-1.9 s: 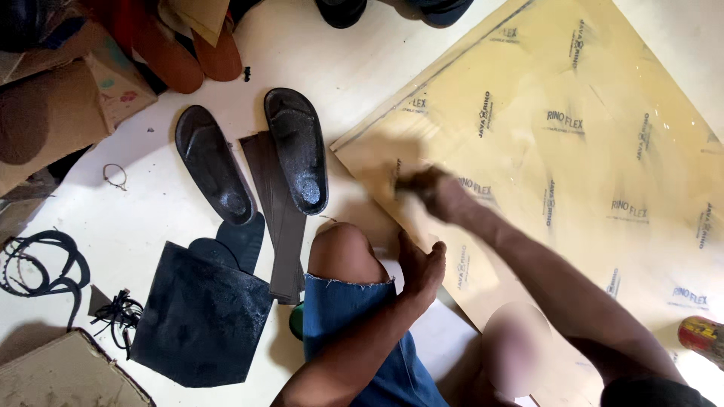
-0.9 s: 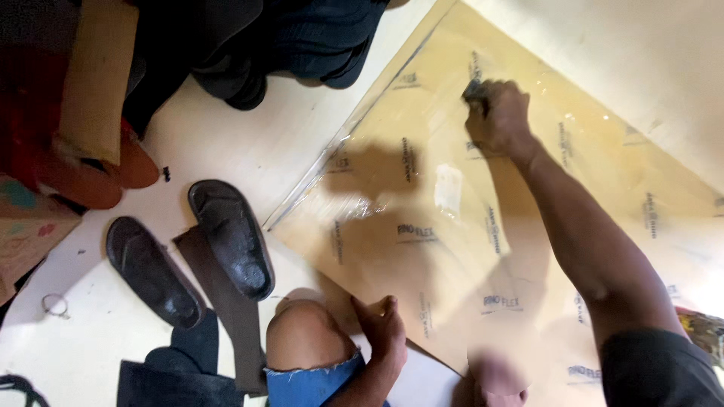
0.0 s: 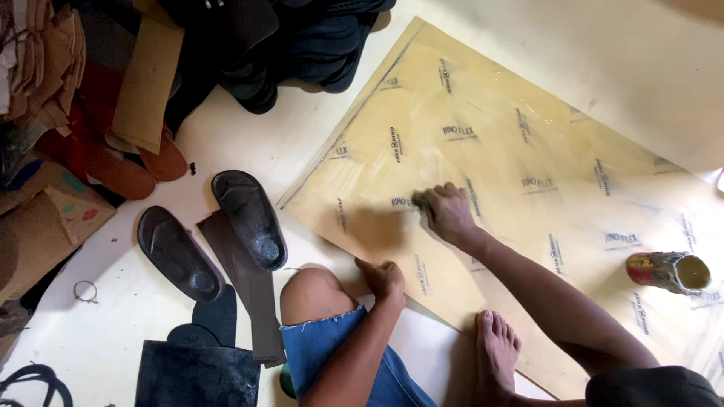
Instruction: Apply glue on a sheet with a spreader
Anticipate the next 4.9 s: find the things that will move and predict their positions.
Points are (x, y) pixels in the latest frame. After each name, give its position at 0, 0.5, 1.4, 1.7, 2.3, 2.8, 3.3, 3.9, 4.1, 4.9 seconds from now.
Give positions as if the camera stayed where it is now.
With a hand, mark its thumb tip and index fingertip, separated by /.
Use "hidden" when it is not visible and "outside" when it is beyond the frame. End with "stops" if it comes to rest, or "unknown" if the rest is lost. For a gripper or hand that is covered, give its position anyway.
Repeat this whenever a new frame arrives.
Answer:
black glue spreader: (420, 200) (463, 98) (347, 235) (361, 227) outside (684, 272) outside outside (689, 191) (586, 146)
large tan printed sheet: (509, 203) (484, 194) (489, 195) (495, 199) (508, 218) (515, 230) (496, 232) (512, 229) (522, 228) (521, 221)
left hand: (387, 265)/(357, 257) (396, 262)/(365, 266) (408, 263)/(370, 260) (402, 265)/(361, 256) (365, 258)/(341, 253) (383, 266)/(377, 264) (362, 261)/(343, 263) (384, 263)/(358, 264) (394, 260)/(371, 263) (389, 261)/(370, 266)
right hand: (420, 211)/(414, 209) (454, 111)/(456, 99) (346, 237)/(346, 234) (365, 224)/(360, 225) outside (684, 279)/(686, 271) outside outside/(713, 291) (696, 198)/(688, 196) (597, 146)/(591, 154)

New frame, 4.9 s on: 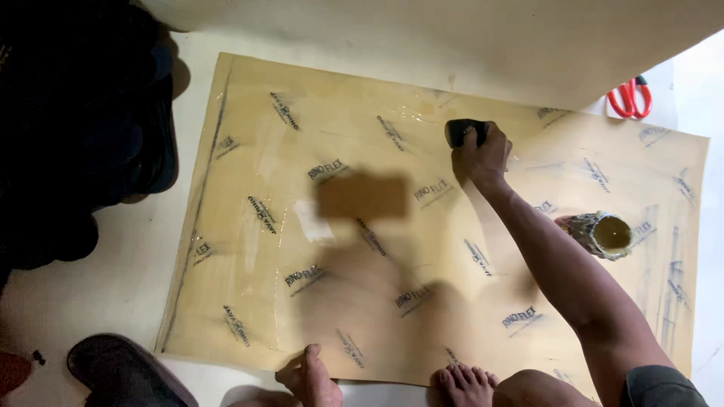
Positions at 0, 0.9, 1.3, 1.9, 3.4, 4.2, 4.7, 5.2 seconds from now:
black glue spreader: (464, 132) (303, 97) (304, 102) (516, 160) (271, 298) (284, 278) (326, 141) (274, 319)
large tan printed sheet: (436, 232) (423, 223) (419, 224) (431, 235) (389, 225) (380, 233) (389, 228) (381, 225)
left hand: (316, 347)/(298, 361) (318, 351)/(298, 363) (317, 352)/(296, 362) (318, 350)/(299, 367) (330, 364)/(316, 352) (325, 364)/(310, 354) (334, 366)/(327, 364) (345, 364)/(342, 360)
right hand: (473, 131)/(473, 136) (308, 94)/(311, 98) (311, 105)/(300, 109) (507, 154)/(507, 157) (276, 292)/(272, 288) (295, 281)/(288, 283) (334, 135)/(328, 137) (275, 322)/(267, 315)

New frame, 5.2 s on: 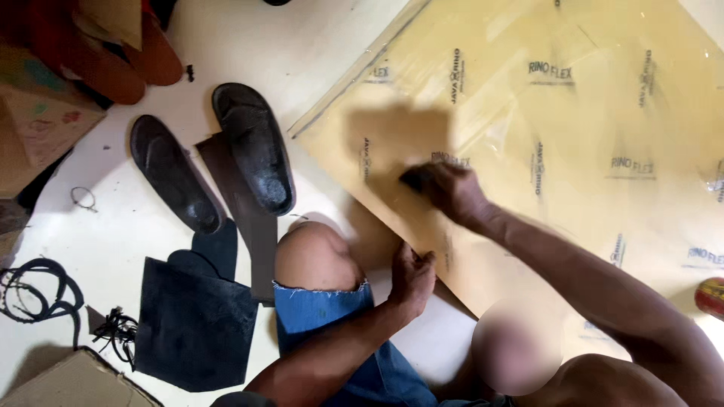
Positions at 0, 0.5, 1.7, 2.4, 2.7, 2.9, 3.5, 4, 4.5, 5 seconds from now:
black glue spreader: (414, 179) (465, 175) (404, 214) (674, 56) (553, 100) (472, 159) (441, 228) (649, 64) (454, 189) (432, 249)
large tan printed sheet: (566, 164) (581, 170) (566, 171) (582, 178) (576, 184) (577, 171) (582, 178) (581, 178) (577, 173) (587, 175)
left hand: (428, 257)/(426, 252) (438, 266)/(436, 252) (449, 274)/(432, 250) (446, 277)/(436, 277) (450, 278)/(440, 276) (447, 279)/(439, 281) (456, 282)/(448, 266) (460, 289)/(450, 284) (471, 294)/(458, 276) (479, 292)/(464, 273)
right hand: (414, 181)/(410, 170) (475, 174)/(475, 184) (413, 217)/(408, 211) (688, 51)/(683, 57) (572, 108)/(554, 90) (484, 153)/(472, 148) (451, 229)/(442, 226) (668, 64)/(660, 62) (455, 191)/(453, 182) (440, 247)/(436, 244)

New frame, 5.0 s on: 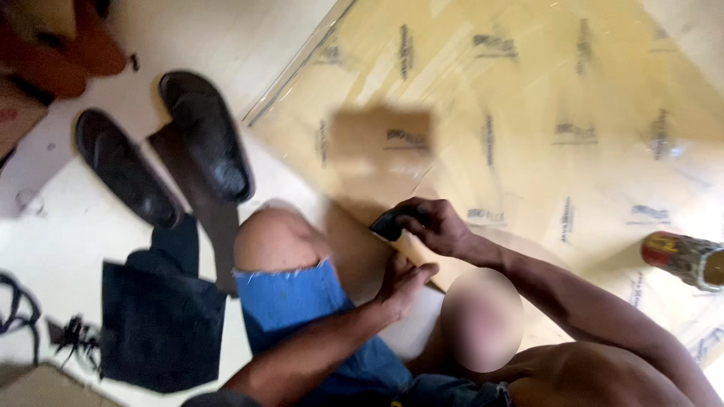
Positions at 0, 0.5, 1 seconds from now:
black glue spreader: (393, 223) (607, 50) (427, 172)
left hand: (443, 262)/(429, 247) (436, 272)/(421, 270) (449, 264)/(439, 254)
right hand: (399, 220)/(396, 217) (617, 43)/(617, 42) (426, 175)/(424, 164)

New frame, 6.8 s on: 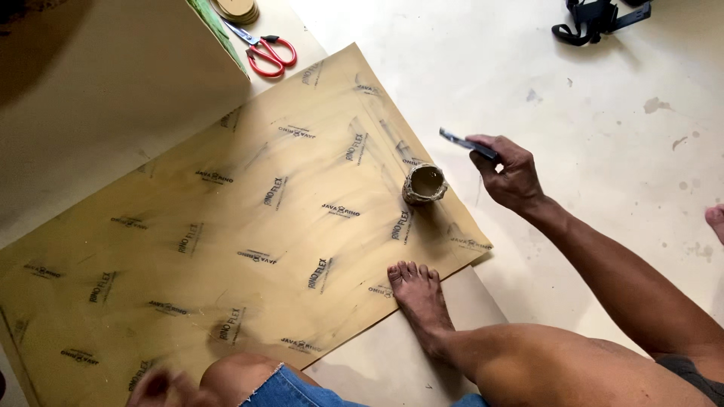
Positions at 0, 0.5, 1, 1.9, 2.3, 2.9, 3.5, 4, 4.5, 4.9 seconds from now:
black glue spreader: (466, 144) (431, 182) (403, 160) (391, 141) (369, 72) (361, 68) (378, 84) (356, 19) (340, 42) (321, 55)
open glue can: (424, 185) (423, 185) (391, 182) (317, 219) stops
large tan printed sheet: (243, 243) (243, 243) (243, 243) (243, 243) (243, 243) (236, 233) (226, 229) (231, 238) (235, 240) (235, 233)
left hand: (190, 372)/(182, 366) (442, 206)/(411, 166) (413, 192)/(375, 166) (345, 225)/(298, 213) (297, 260)/(276, 235) (327, 80)/(318, 56) (324, 67)/(327, 55) (318, 74)/(327, 56) (319, 78)/(320, 71) (303, 87)/(302, 79)
right hand: (477, 149)/(473, 129) (434, 181)/(433, 173) (406, 161)/(402, 161) (394, 142)/(393, 141) (367, 74)/(371, 80) (361, 65)/(360, 65) (376, 84)/(376, 90) (355, 24)/(357, 24) (342, 40)/(345, 41) (321, 55)/(322, 51)

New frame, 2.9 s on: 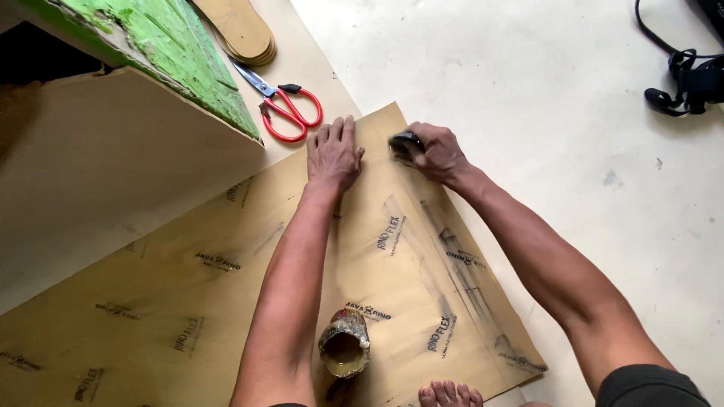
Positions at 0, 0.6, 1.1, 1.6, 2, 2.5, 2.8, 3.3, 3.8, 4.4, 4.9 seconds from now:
black glue spreader: (405, 144) (424, 163) (407, 93) (381, 111) (356, 126) (331, 139) (322, 149) (286, 168) (244, 189) (210, 205) (216, 211)
large tan printed sheet: (243, 311) (233, 310) (238, 316) (242, 316) (242, 308) (277, 310) (261, 318) (268, 325) (264, 327) (263, 329) (271, 330)
left hand: (359, 148)/(349, 117) (357, 134)/(362, 117) (348, 137)/(360, 116) (348, 142)/(351, 132) (330, 154)/(328, 142) (300, 166)/(298, 155) (282, 186)/(278, 171) (265, 200)/(256, 180) (238, 217)/(226, 197) (196, 237)/(175, 219) (156, 261)/(131, 243)
right hand: (405, 140)/(403, 140) (421, 162)/(421, 171) (404, 98)/(406, 98) (383, 110)/(387, 111) (356, 126)/(357, 121) (330, 139)/(328, 133) (320, 149)/(317, 142) (284, 166)/(282, 159) (243, 187)/(238, 186) (203, 210)/(194, 207) (205, 213)/(209, 211)

